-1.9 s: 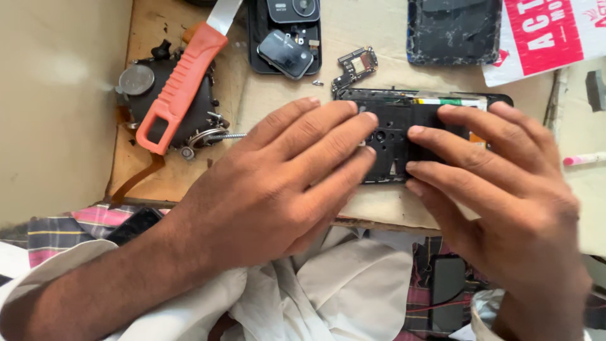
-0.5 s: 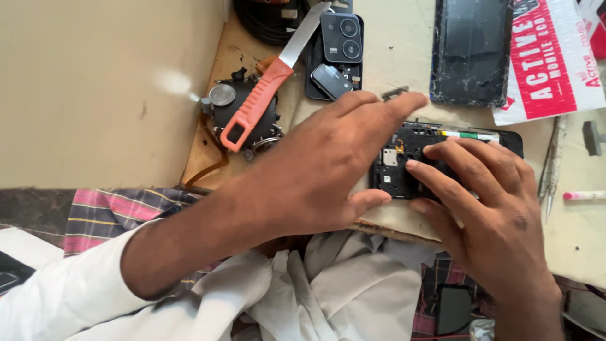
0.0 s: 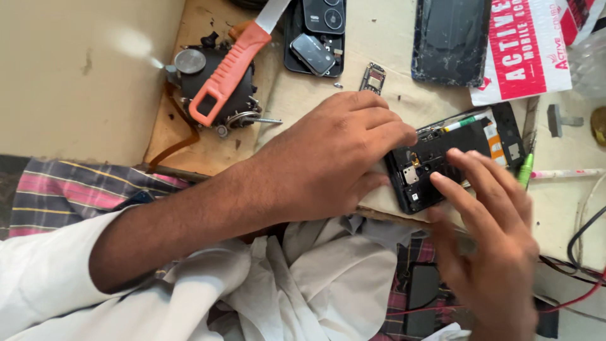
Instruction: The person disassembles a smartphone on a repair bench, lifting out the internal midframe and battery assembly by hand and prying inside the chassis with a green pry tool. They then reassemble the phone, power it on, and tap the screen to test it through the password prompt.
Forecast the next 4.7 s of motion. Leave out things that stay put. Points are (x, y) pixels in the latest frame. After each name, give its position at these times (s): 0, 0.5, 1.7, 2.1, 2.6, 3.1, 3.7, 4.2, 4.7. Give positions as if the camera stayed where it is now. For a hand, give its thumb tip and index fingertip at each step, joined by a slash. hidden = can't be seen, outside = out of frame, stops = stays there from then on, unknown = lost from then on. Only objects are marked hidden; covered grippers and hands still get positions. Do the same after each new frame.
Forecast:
black midframe cover: (440, 162) (441, 157) (446, 161) (476, 152) (486, 148) (485, 147) (490, 162) (504, 159) (445, 165)
left hand: (383, 186)/(411, 141) (378, 186)/(402, 164) (364, 188)/(437, 135) (373, 167)/(424, 110) (373, 172)/(411, 127) (376, 171)/(405, 126) (374, 171)/(406, 129) (373, 171)/(403, 130) (376, 193)/(410, 147)
right hand: (435, 210)/(436, 178) (408, 207)/(414, 193) (427, 199)/(441, 180) (526, 186)/(510, 170) (553, 171)/(515, 170) (557, 169)/(520, 163) (530, 189)/(535, 168) (530, 198)/(555, 179) (415, 214)/(428, 199)

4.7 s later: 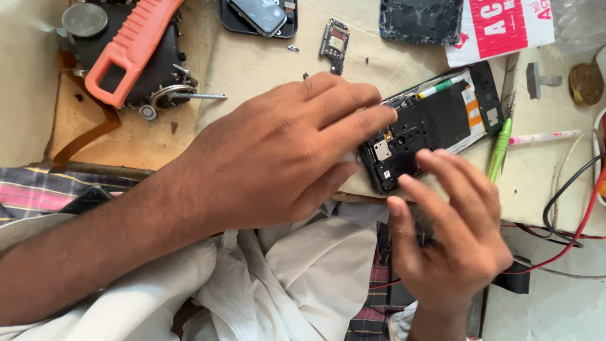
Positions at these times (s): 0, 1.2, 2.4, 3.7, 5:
opened smartphone chassis: (432, 129) (433, 128) (435, 133) (445, 139) (442, 134)
black midframe cover: (419, 135) (420, 131) (421, 144) (434, 150) (435, 144)
left hand: (345, 172)/(379, 117) (342, 178)/(377, 135) (328, 190)/(372, 141) (360, 194)/(401, 169) (370, 195)/(403, 178)
right hand: (390, 191)/(402, 174) (373, 190)/(393, 169) (388, 194)/(435, 175) (408, 210)/(416, 187) (405, 206)/(415, 185)

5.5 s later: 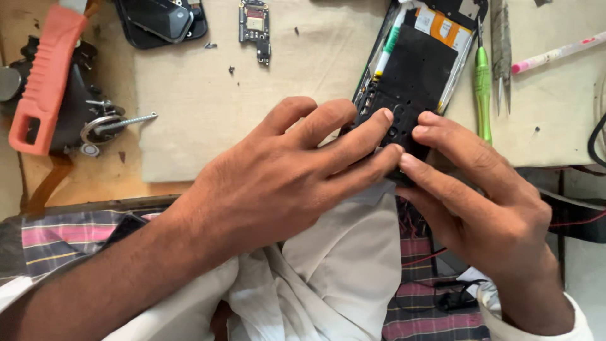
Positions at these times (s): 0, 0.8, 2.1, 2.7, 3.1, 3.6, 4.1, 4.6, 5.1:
opened smartphone chassis: (417, 81) (416, 82) (415, 82) (418, 82) (418, 82) (418, 85) (420, 81) (409, 84) (404, 82)
black midframe cover: (407, 98) (407, 97) (405, 100) (406, 101) (407, 100) (407, 99) (410, 98) (457, 57) (489, 95)
left hand: (343, 175)/(396, 145) (345, 193)/(402, 165) (335, 172)/(352, 126) (331, 180)/(358, 131) (334, 178)/(355, 128) (348, 188)/(390, 135) (349, 187)/(385, 125) (338, 166)/(356, 58) (336, 163)/(351, 55)
right hand: (397, 186)/(410, 157) (394, 198)/(413, 158) (398, 177)/(428, 130) (398, 177)/(415, 143) (393, 176)/(413, 143) (395, 183)/(409, 143) (397, 186)/(412, 137) (536, 62)/(506, 72) outside/(563, 111)

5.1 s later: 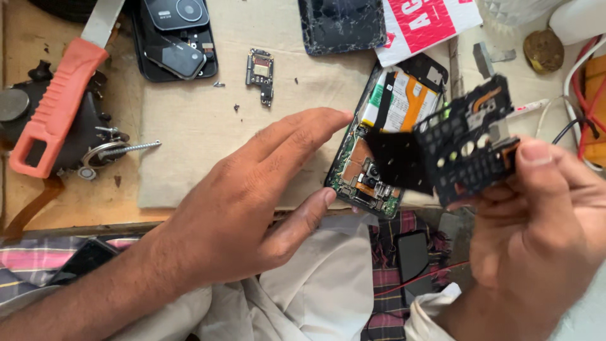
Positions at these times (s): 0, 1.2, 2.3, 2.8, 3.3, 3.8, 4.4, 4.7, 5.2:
black midframe cover: (450, 147) (329, 291) (492, 239) (426, 229) (431, 225) (465, 214) (415, 147) (395, 155) (391, 150)
left hand: (327, 200)/(346, 111) (310, 261)/(327, 239) (355, 237)/(367, 154) (344, 228)/(362, 160) (345, 224)/(359, 158) (349, 222)/(364, 149) (349, 223)/(358, 159) (347, 208)/(335, 173) (341, 211)/(349, 157)
right hand: (537, 159)/(505, 165) (356, 314)/(352, 281) (505, 261)/(509, 243) (432, 248)/(410, 157) (425, 241)/(388, 157) (465, 223)/(457, 151) (409, 190)/(416, 173) (383, 207)/(397, 182) (381, 206)/(402, 183)

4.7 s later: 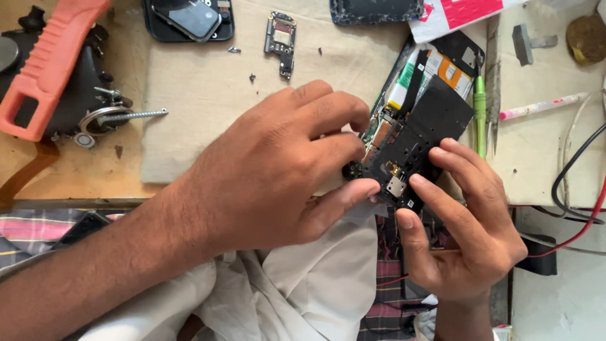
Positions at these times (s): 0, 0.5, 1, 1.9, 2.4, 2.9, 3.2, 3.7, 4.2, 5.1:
black midframe cover: (419, 144) (417, 138) (471, 113) (411, 132) stops
left hand: (366, 198)/(355, 159) (358, 200)/(373, 142) (356, 182)/(396, 111) (347, 195)/(378, 159) (358, 199)/(379, 159) (362, 191)/(385, 141) (363, 191)/(380, 147) (351, 190)/(375, 159) (344, 192)/(377, 161) (358, 203)/(366, 180)
right hand: (400, 199)/(419, 173) (399, 198)/(424, 175) (455, 186)/(501, 159) (390, 199)/(404, 180) (390, 200)/(400, 182) (389, 201)/(400, 189) (385, 196)/(401, 182) (389, 195)/(393, 177) (392, 201)/(394, 177) (390, 212)/(397, 195)

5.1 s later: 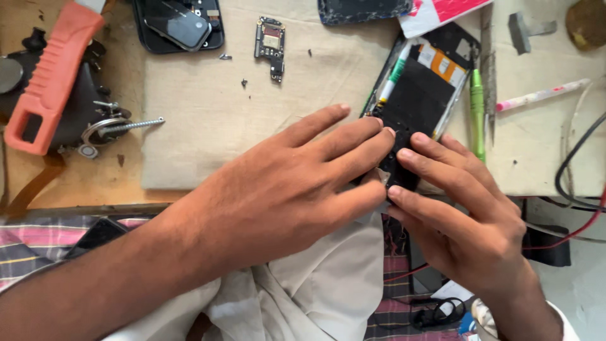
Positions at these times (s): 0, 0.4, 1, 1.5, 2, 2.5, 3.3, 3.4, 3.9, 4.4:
opened smartphone chassis: (415, 112) (414, 107) (365, 111) (362, 105) (357, 112) (353, 119) (356, 101) stops
black midframe cover: (407, 128) (409, 118) (352, 113) (352, 109) (353, 115) (351, 123) (351, 107) stops
green screwdriver: (477, 112) (477, 112) (549, 125) (516, 108) (353, 26) (340, 28) (417, 116) (419, 115) (428, 113) (551, 158)
left hand: (357, 201)/(364, 177) (387, 215)/(399, 145) (318, 193)/(338, 135) (324, 190)/(338, 136) (333, 179)/(336, 135) (318, 172)/(327, 144) (309, 178)/(333, 136) (313, 175)/(334, 136) stops
right hand: (391, 209)/(397, 191) (510, 168)/(536, 155) (556, 136)/(578, 120) (532, 90)/(509, 96) (334, 48)/(360, 40) (341, 52)/(359, 38) (402, 140)/(404, 134) (401, 140)/(403, 134) (403, 140)/(399, 128) outside/(562, 121)

